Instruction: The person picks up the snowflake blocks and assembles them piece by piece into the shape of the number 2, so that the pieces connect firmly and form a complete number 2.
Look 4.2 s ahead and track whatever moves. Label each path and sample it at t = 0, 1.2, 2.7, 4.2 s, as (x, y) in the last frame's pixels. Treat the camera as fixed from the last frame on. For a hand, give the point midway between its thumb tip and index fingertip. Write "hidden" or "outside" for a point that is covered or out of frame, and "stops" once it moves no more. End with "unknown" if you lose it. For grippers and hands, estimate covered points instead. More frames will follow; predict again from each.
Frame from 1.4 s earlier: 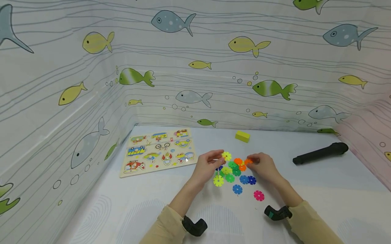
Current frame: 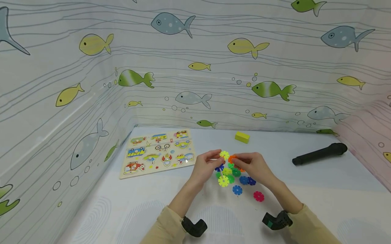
snowflake block chain assembly: (221, 167) (221, 169) (222, 170) (219, 147)
left hand: (219, 155) (220, 156) (223, 161) (226, 159)

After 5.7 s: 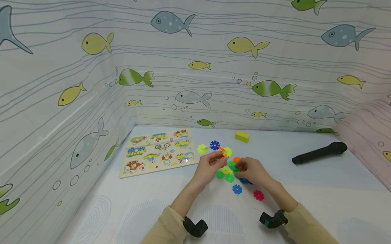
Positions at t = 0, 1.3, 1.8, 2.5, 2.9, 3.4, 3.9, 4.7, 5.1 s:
snowflake block chain assembly: (215, 146) (216, 146) (216, 148) (216, 147) (216, 145) (223, 143) stops
orange snowflake block: (225, 157) (227, 156) (229, 157) (229, 156) (228, 154) stops
dark green snowflake block: (236, 171) (227, 166) (226, 166) hidden hidden (228, 156) stops
right hand: (232, 172) (222, 172) (220, 172) (221, 168) (220, 166) (224, 161) (223, 163) (239, 151) (242, 155)

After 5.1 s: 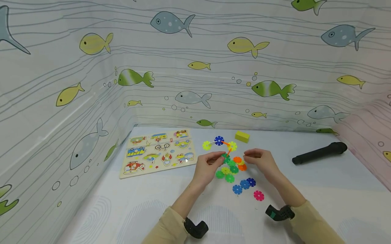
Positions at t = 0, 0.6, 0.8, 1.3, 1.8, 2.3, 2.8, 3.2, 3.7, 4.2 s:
pink snowflake block: (259, 195) (259, 195) (258, 195) (251, 178) (251, 172) (232, 161) (223, 169) stops
right hand: (242, 155) (247, 183) (248, 189) (244, 179) (244, 173) (229, 159) (220, 171) (220, 170) (217, 169) (215, 171)

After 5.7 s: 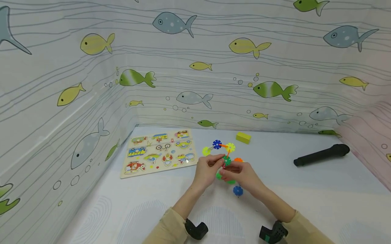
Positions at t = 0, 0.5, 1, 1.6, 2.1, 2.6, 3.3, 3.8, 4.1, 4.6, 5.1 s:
orange snowflake block: (243, 168) (243, 168) (243, 168) (243, 168) (243, 168) (243, 168) (244, 169) (241, 169) (234, 173) (226, 176) (225, 176)
right hand: (217, 170) (226, 163) (231, 161) (231, 162) (239, 155) (240, 167) (239, 169) (238, 170) (230, 172) (223, 175) (222, 175)

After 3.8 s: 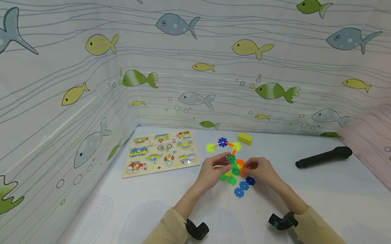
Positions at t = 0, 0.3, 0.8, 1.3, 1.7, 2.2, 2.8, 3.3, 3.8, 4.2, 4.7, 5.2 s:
orange snowflake block: (243, 170) (235, 174) (228, 177) (227, 177) (227, 175) (227, 174) (227, 174) (228, 174) (231, 170) stops
right hand: (239, 171) (232, 173) (225, 176) (224, 176) (224, 174) (224, 173) (224, 174) (231, 162) (235, 159) (236, 159) (236, 159) (239, 156)

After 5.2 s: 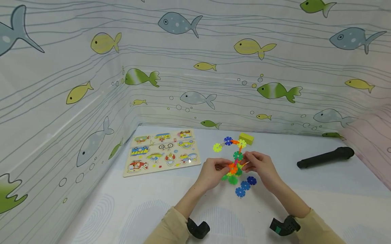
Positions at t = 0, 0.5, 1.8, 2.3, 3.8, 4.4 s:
orange snowflake block: hidden (241, 163) (239, 169) (230, 177) (230, 174) (229, 174)
right hand: (241, 155) (239, 159) (236, 168) (228, 176) (223, 176) (223, 172)

